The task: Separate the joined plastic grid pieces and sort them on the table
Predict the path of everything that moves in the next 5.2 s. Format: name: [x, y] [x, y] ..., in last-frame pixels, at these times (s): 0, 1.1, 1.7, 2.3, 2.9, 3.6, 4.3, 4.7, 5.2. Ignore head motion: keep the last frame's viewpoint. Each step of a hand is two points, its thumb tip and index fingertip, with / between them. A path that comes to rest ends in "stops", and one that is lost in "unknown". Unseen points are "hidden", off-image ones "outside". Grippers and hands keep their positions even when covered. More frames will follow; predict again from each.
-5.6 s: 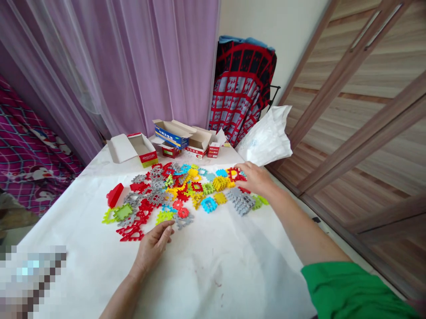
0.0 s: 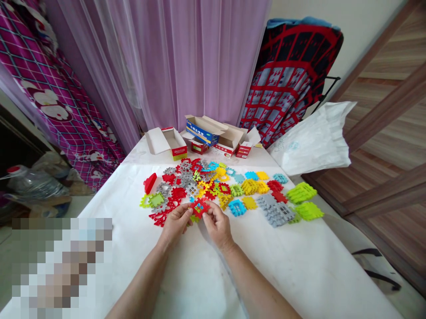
red square frame grid piece: [198, 208] [209, 210] [277, 180] [276, 183] stops
red square frame grid piece: [224, 188] [224, 188] [224, 188] [224, 188] [224, 188] [221, 185] [194, 203] [198, 209] [197, 217]
left hand: [195, 208]/[194, 206] [202, 217]/[200, 219] [195, 211]/[195, 211] [196, 211]/[194, 212] [174, 200]/[174, 200] [178, 202]/[179, 204] [185, 203]/[189, 203] [188, 206]/[190, 201] [194, 211]/[192, 201]
right hand: [204, 214]/[203, 203] [213, 217]/[209, 204] [284, 179]/[276, 174] [281, 181]/[274, 178] [240, 178]/[235, 174] [219, 193]/[214, 180] [198, 213]/[199, 197] [197, 219]/[197, 205] [202, 224]/[194, 210]

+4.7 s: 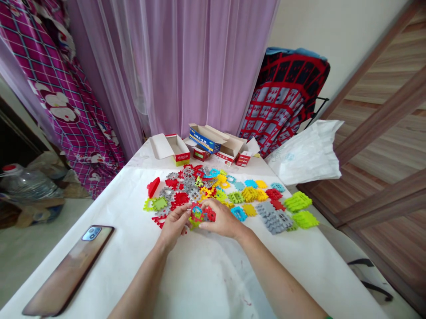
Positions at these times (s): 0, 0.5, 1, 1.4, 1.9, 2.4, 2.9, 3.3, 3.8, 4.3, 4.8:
red square frame grid piece: [202, 214] [201, 222] [276, 181] [275, 191] stops
left hand: [193, 210]/[194, 206] [199, 216]/[196, 206] [193, 212]/[191, 206] [193, 211]/[189, 207] [194, 210]/[189, 206] [185, 209]/[184, 206] [171, 204]/[172, 200] [161, 201]/[161, 195] [159, 200]/[156, 193] [155, 192]/[146, 185] [170, 187]/[167, 186]
right hand: [201, 224]/[201, 210] [206, 229]/[198, 215] [280, 189]/[272, 177] [284, 194]/[273, 185] [282, 192]/[271, 181] [246, 185]/[238, 177] [198, 176]/[199, 168] [180, 170]/[186, 167] [184, 198]/[185, 190] [221, 206]/[215, 203] [240, 204]/[235, 201]

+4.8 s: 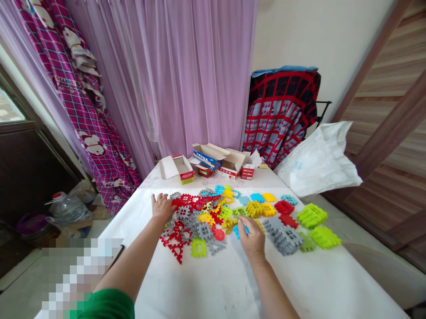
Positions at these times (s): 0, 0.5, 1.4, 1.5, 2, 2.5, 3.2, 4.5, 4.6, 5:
solid red square grid piece: hidden [174, 195] [218, 226] [217, 226] [218, 223] [305, 211] [291, 218] stops
red square frame grid piece: hidden hidden hidden hidden hidden hidden hidden [199, 202] [202, 201] [197, 226]
left hand: [175, 205]/[173, 204] [171, 196]/[170, 198] [214, 221]/[212, 230] [214, 220]/[210, 228] [215, 225]/[214, 231] [181, 230]/[183, 223] [179, 229]/[181, 222] [174, 226]/[177, 220] [175, 226]/[178, 219] [186, 230]/[187, 224]
right hand: [240, 221]/[236, 217] [240, 220]/[235, 217] [229, 226]/[221, 223] [227, 228]/[219, 222] [221, 233]/[223, 220] [301, 218]/[311, 216] [289, 223]/[299, 223] [199, 208]/[202, 202] [199, 207]/[203, 201] [200, 218]/[199, 232]

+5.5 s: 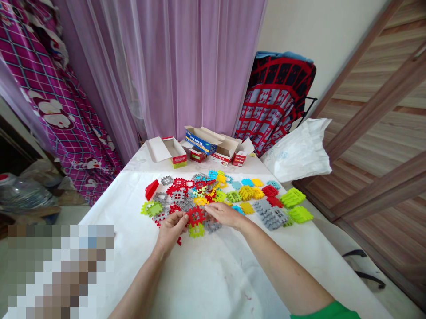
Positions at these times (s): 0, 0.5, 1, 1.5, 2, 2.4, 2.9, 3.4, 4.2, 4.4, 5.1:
red square frame grid piece: [196, 215] [198, 214] [196, 215] [200, 221] [199, 214] [200, 216] [261, 184] [271, 189] stops
left hand: [191, 216]/[187, 218] [190, 214]/[190, 215] [191, 216]/[191, 219] [195, 220]/[194, 225] [194, 217]/[190, 219] [201, 224]/[196, 223] [193, 219]/[190, 218] [183, 217]/[182, 212] [181, 215]/[179, 211] [178, 214]/[177, 210] [174, 208]/[172, 205]
right hand: [201, 208]/[201, 216] [202, 211]/[203, 209] [202, 218]/[203, 214] [206, 228]/[198, 214] [203, 225]/[204, 210] [203, 224]/[205, 212] [261, 192]/[259, 180] [283, 201]/[274, 194] [276, 184]/[271, 185] [276, 184]/[270, 184] [200, 186]/[200, 184]

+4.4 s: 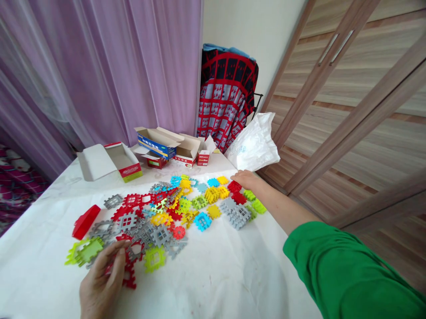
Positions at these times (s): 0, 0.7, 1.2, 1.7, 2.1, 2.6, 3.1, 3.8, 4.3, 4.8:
left hand: [123, 252]/[123, 245] [117, 246]/[116, 240] [118, 246]/[121, 238] [118, 246]/[123, 237] [118, 247]/[122, 238] stops
right hand: [238, 181]/[233, 182] [157, 202]/[159, 198] [154, 209]/[156, 203] [179, 219]/[189, 221] [184, 214]/[184, 208] [182, 229]/[178, 214] [184, 225]/[176, 215] [240, 179]/[234, 179] [240, 182]/[232, 180] [235, 192]/[234, 182]

